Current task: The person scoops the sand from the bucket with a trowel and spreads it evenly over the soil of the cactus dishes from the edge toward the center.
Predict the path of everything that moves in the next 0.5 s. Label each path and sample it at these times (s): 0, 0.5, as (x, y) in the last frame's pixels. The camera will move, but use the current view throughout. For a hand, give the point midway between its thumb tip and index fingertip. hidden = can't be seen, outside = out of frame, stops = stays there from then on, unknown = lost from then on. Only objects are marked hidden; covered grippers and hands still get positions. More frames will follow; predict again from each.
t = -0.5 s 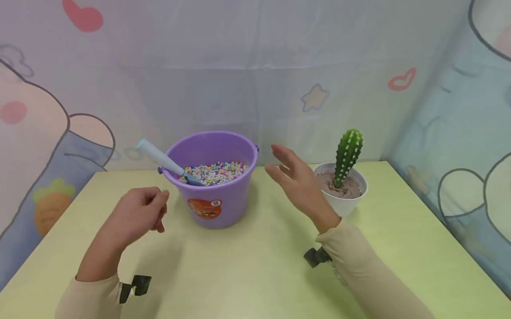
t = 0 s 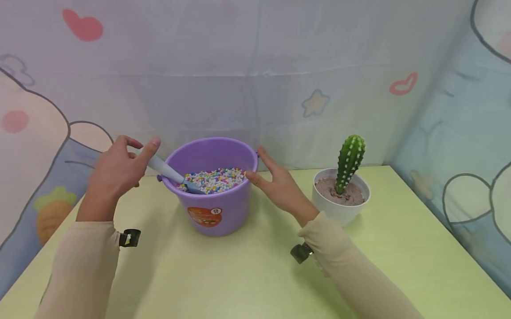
light blue plastic trowel: (168, 172) (177, 163)
left hand: (154, 148) (174, 148)

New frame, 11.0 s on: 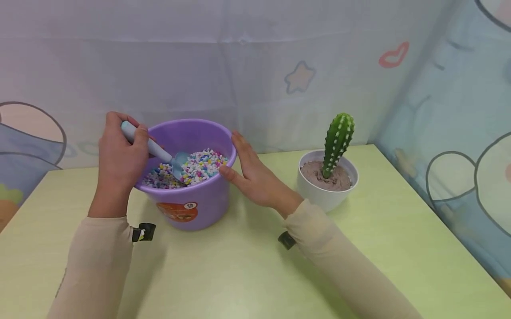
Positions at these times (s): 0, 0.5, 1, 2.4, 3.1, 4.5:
left hand: (145, 127) (145, 126) (146, 126) (141, 127) (156, 122) (155, 122)

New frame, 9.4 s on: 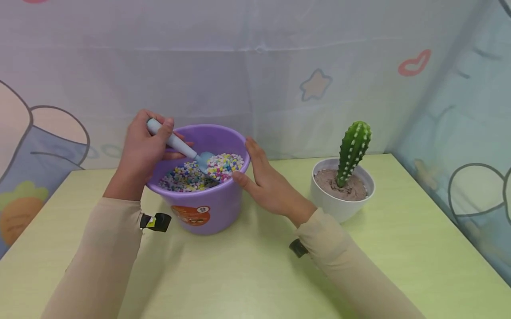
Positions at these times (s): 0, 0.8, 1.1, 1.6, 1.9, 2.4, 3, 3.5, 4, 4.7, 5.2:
light blue plastic trowel: (192, 153) (195, 157) (198, 157) stops
left hand: (175, 125) (180, 131) (187, 136) stops

